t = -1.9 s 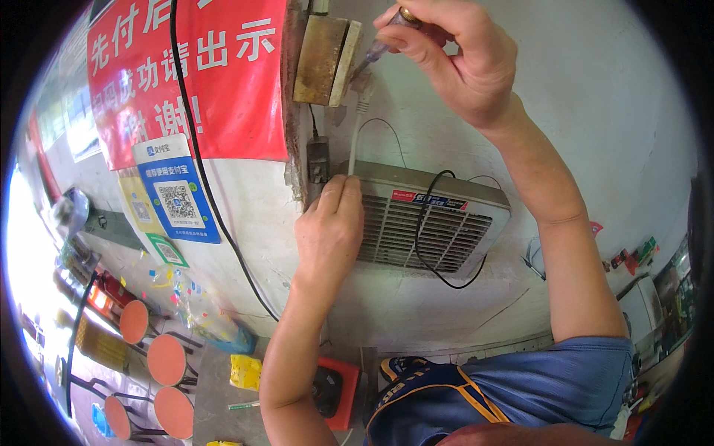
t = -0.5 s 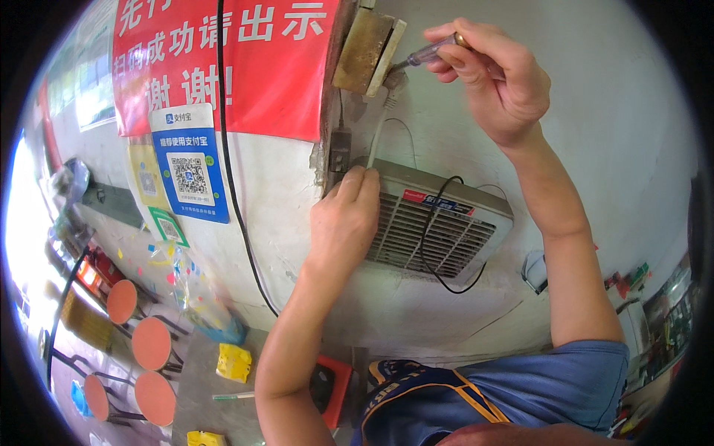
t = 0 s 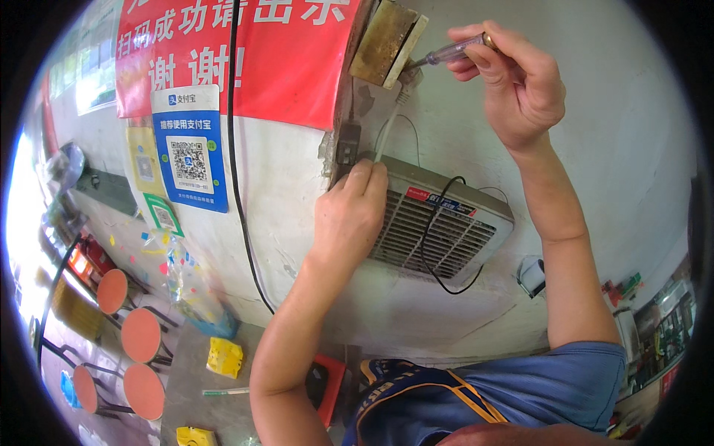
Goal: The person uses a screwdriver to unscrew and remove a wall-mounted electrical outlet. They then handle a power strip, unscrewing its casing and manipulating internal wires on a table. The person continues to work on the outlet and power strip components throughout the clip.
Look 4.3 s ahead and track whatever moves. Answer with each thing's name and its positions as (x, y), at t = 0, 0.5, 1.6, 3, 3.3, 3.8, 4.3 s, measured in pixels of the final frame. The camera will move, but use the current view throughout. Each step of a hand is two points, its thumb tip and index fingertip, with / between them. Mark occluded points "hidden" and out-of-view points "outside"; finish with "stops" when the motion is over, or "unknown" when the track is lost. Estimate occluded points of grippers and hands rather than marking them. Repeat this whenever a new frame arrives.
clear-handled tester screwdriver: (446, 54) (468, 71) (398, 139) (382, 125) (383, 123) (367, 120) (371, 117)
left hand: (373, 183)/(381, 167) (376, 186)/(380, 165) (391, 211)/(385, 157) (364, 163)/(359, 134) (371, 160)/(361, 132) (346, 149)/(333, 127) (349, 140)/(339, 105)
right hand: (473, 57)/(484, 29) (486, 85)/(497, 58) (396, 213)/(405, 194) (423, 120)/(404, 104) (417, 97)/(413, 75) (409, 97)/(403, 74) (407, 99)/(399, 75)

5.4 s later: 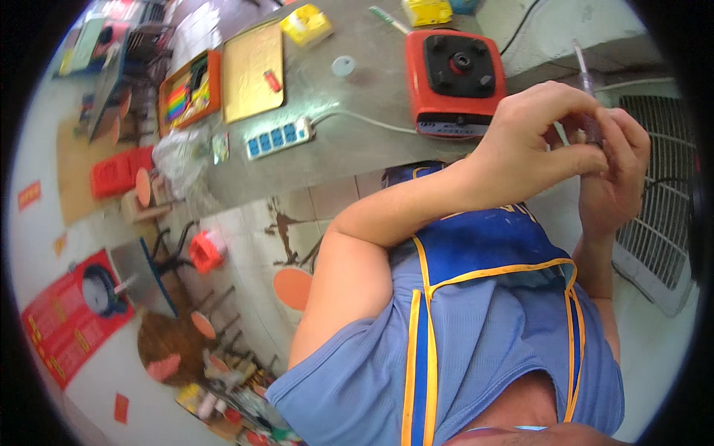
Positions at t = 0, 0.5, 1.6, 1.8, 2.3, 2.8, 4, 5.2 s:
clear-handled tester screwdriver: (587, 91) (515, 174) (387, 173) (408, 176) (390, 132) (383, 155) hidden hidden
white and blue power strip with cord: (278, 138) (278, 138) (304, 141) (303, 144) (301, 151) (311, 169) (328, 170) (327, 174)
left hand: (589, 160)/(593, 113) (333, 170)/(321, 155) (298, 164)/(279, 145) (297, 166)/(275, 145) (305, 177)/(280, 158) (312, 209)/(280, 180) (323, 214)/(284, 174) (324, 215)/(285, 173)
right hand: (580, 143)/(600, 116) (521, 185)/(526, 168) (397, 181)/(392, 160) (417, 183)/(415, 163) (383, 140)/(382, 130) (354, 130)/(354, 139) (384, 129)/(379, 133) (383, 136)/(385, 138)

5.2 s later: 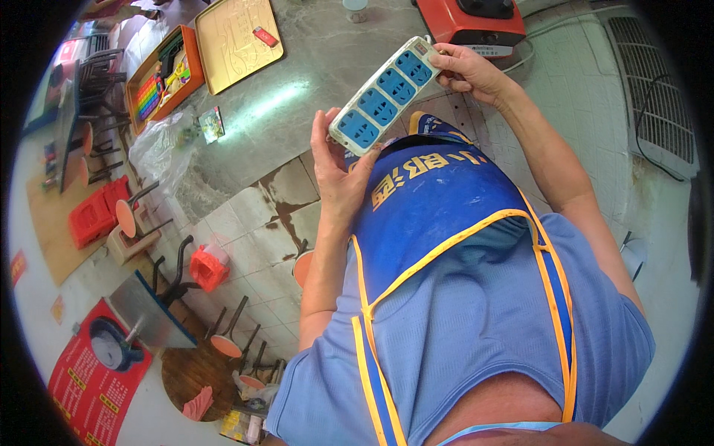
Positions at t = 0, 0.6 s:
left hand: (378, 153)/(323, 110) (355, 145)/(334, 107)

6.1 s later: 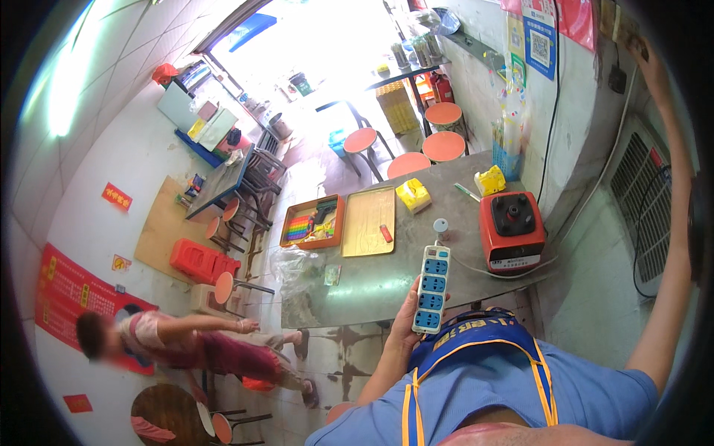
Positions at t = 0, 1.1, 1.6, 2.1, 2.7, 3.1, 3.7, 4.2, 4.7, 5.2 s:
clear-handled tester screwdriver: hidden hidden hidden hidden (541, 234) hidden hidden hidden (248, 387) (225, 356)
white and blue power strip with cord: (432, 290) (430, 288) (435, 287) (433, 307) (413, 363) (416, 366) (438, 349) (362, 389) (255, 430) (238, 416)
left hand: (412, 290)/(425, 273) (411, 290)/(423, 273) (416, 288)/(428, 271) (423, 314)/(432, 302) (397, 369)/(411, 348) (403, 364)/(419, 352) (429, 345)/(443, 339) (358, 398)/(362, 377) (252, 441)/(251, 411) (233, 426)/(242, 409)

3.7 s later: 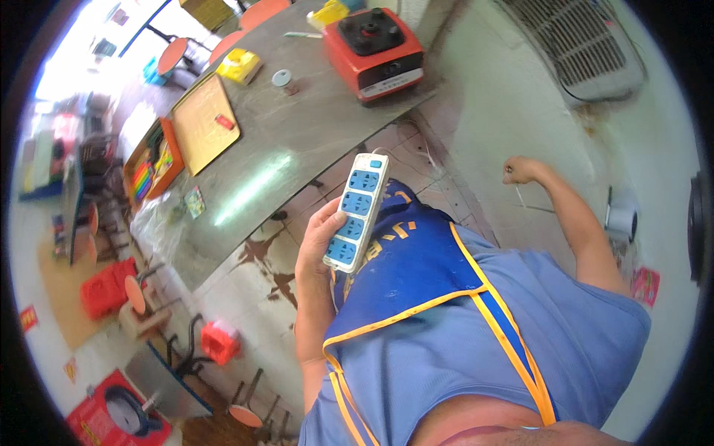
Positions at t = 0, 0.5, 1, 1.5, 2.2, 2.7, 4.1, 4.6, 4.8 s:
clear-handled tester screwdriver: hidden hidden (205, 399) (165, 378) (202, 205) hidden (258, 254) hidden hidden
white and blue power strip with cord: (356, 212) (305, 305) (257, 420) (235, 415) (163, 389) (136, 357) (81, 228) (83, 230) (88, 231)
red lighter: (224, 122) (224, 122) (224, 122) (224, 122) (224, 122) (224, 122) (224, 122) (224, 122) (243, 123)
left hand: (344, 213)/(355, 197) (307, 319)/(295, 290) (266, 435)/(237, 403) (241, 430)/(231, 403) (163, 396)/(153, 374) (134, 365)/(129, 342) (76, 235)/(82, 214) (79, 234)/(85, 215) (83, 234)/(89, 215)
right hand: (504, 182)/(511, 176) (361, 199)/(352, 186) (221, 418)/(199, 403) (179, 404)/(168, 389) (211, 223)/(206, 217) (246, 239)/(240, 228) (251, 257)/(256, 252) (295, 127)/(302, 118) (307, 126)/(315, 122)

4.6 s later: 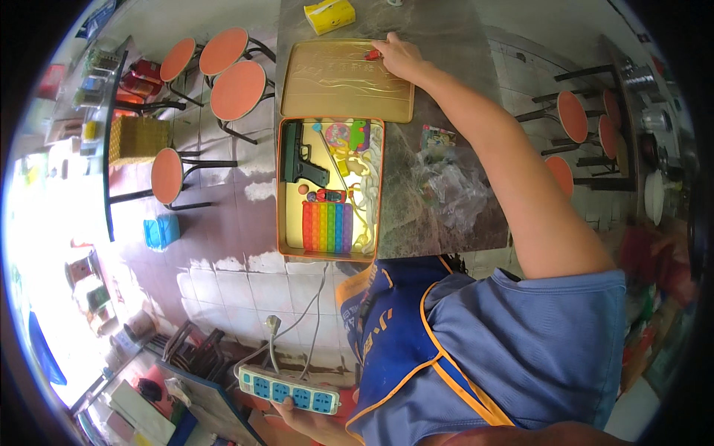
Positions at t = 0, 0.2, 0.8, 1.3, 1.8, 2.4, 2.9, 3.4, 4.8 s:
clear-handled tester screwdriver: hidden hidden hidden hidden (148, 233) (94, 262) (71, 217) (58, 178) (101, 156)
white and blue power strip with cord: (288, 391) (297, 383) (282, 372) (221, 397) (144, 425) hidden hidden (52, 313) (85, 238)
red lighter: (374, 54) (377, 49) (383, 57) (253, 94) (99, 374) (85, 271) (82, 266) (30, 237) (74, 177)
left hand: (291, 399)/(269, 377) (298, 391)/(276, 370) (284, 382)/(261, 359) (221, 407)/(203, 387) (143, 433)/(129, 410) unknown
right hand: (385, 55)/(379, 50) (387, 52)/(386, 49) (392, 74)/(390, 67) (344, 44)/(350, 49) (147, 247)/(154, 233) (98, 276)/(89, 272) (93, 272)/(93, 276) (62, 188)/(63, 186) (102, 158)/(97, 158)

